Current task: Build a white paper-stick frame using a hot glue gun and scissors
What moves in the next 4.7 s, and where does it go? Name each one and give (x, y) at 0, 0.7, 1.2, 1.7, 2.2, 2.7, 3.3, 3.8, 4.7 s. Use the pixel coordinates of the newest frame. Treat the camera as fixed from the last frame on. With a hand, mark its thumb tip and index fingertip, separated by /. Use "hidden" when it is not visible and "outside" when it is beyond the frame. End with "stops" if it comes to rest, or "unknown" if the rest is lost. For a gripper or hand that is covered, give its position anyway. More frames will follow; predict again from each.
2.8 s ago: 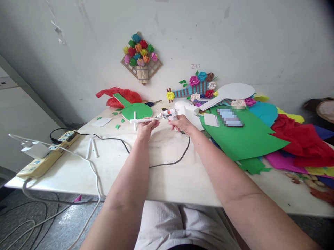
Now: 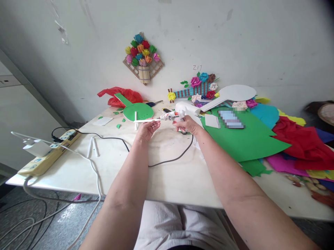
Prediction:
left hand: (154, 121)/(154, 119) (155, 121)/(154, 119) (154, 121)/(154, 119) (155, 122)/(154, 119) (154, 122)/(152, 119) (154, 122)/(152, 119) (153, 122)/(151, 119) (156, 123)/(154, 120) (162, 124)/(164, 123)
right hand: (174, 124)/(175, 126) (175, 123)/(176, 126) (176, 124)/(177, 127) (177, 122)/(180, 126) (178, 122)/(181, 125) (178, 122)/(181, 126) (179, 122)/(181, 126) (170, 120)/(173, 119) (165, 123)/(169, 119)

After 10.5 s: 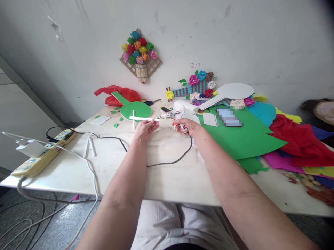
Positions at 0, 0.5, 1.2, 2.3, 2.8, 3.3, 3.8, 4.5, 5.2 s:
right hand: (173, 122)/(173, 125) (175, 122)/(174, 124) (174, 122)/(174, 125) (174, 123)/(174, 125) (174, 123)/(174, 126) (174, 123)/(174, 126) (174, 123)/(174, 126) (177, 121)/(177, 124) (167, 122)/(168, 120)

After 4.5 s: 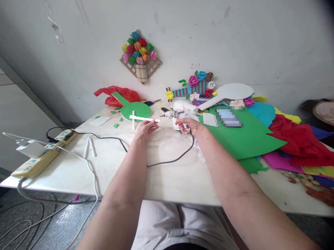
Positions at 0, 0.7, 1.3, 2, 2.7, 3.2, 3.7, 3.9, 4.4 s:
long white paper stick: (145, 119) (149, 120) (150, 120) (152, 120) (152, 119) (151, 122) (159, 131) (159, 132) (160, 133)
left hand: (155, 120)/(155, 121) (159, 123)/(159, 122) (160, 123)/(160, 122) (152, 118)/(152, 121) (147, 117)/(147, 118) (146, 118)/(147, 118) (160, 124)/(161, 122) (162, 126)/(163, 123) (163, 125)/(164, 126)
right hand: (177, 121)/(177, 124) (167, 122)/(168, 120) (166, 122)/(168, 120) (165, 123)/(169, 120) (166, 122)/(168, 120) (171, 116)/(170, 119) (166, 119)/(170, 117) stops

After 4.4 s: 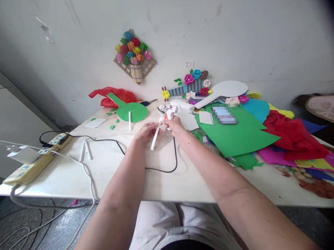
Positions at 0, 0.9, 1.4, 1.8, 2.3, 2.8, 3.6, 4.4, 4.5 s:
right hand: (161, 121)/(165, 117) (162, 120)/(166, 116) (163, 120)/(167, 116) (164, 118)/(168, 116) (171, 113)/(172, 118) (169, 116)/(174, 122) stops

